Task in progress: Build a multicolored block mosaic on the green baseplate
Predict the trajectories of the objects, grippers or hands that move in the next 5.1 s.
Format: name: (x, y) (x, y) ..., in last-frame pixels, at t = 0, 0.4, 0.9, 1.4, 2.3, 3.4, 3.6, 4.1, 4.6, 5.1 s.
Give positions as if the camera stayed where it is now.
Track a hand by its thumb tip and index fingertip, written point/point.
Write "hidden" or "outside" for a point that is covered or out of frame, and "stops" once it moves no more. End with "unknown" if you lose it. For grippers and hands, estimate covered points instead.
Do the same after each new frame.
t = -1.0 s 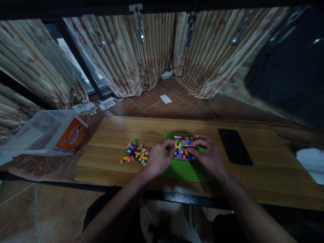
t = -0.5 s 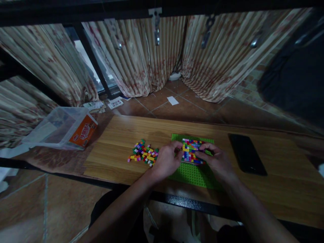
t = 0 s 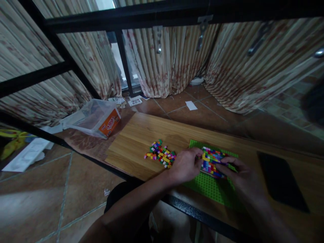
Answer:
small green brick: hidden hidden hidden (207, 152) (213, 162) (203, 155) (203, 154) (205, 153) (213, 157) (211, 156)
left hand: (201, 161)/(205, 157) (167, 141)/(170, 140) (160, 140)/(159, 139) (206, 158)/(207, 154) (212, 166)/(212, 158) (201, 158)/(204, 154) (202, 158)/(204, 154) (203, 159)/(206, 154) (209, 163)/(211, 156) (209, 163)/(212, 157)
right hand: (216, 163)/(221, 162) (218, 162)/(220, 162) (219, 161)/(219, 161) (228, 160)/(223, 158) (218, 167)/(211, 162) (222, 163)/(223, 165) (221, 163)/(226, 166) (222, 162)/(226, 166) (218, 165)/(215, 160) (229, 163)/(226, 162)

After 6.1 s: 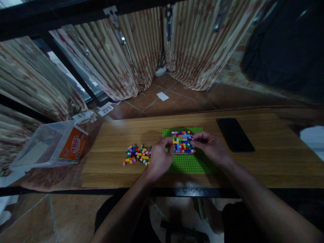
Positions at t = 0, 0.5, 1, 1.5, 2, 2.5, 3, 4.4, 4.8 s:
small red brick: hidden hidden (156, 153) (156, 153) (156, 153) (165, 151) (182, 159) (174, 146) (174, 147)
left hand: (173, 146)/(176, 141) (172, 146)/(175, 141) (144, 148)/(149, 146) (149, 153)/(152, 152) (155, 154)/(156, 154) (168, 153)/(168, 154) (183, 160)/(180, 165) (175, 148)/(175, 151) (175, 149)/(176, 150)
right hand: (189, 142)/(193, 140) (189, 142)/(194, 142) (197, 135)/(200, 137) (195, 137)/(198, 137) (193, 138)/(196, 139) (184, 148)/(182, 145) (182, 161)/(178, 161) (194, 139)/(194, 141) (193, 140)/(193, 141)

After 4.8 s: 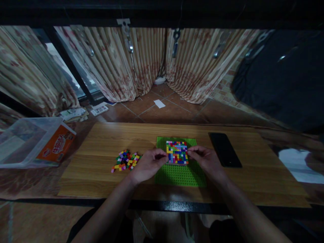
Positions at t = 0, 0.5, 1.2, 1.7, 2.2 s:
left hand: (169, 159)/(170, 161) (169, 161)/(170, 161) (176, 159)/(169, 141) (188, 171)/(176, 146) (189, 172)/(175, 146)
right hand: (187, 151)/(187, 152) (186, 151)/(187, 153) (177, 155)/(177, 139) (179, 163)/(177, 145) (179, 163)/(177, 147)

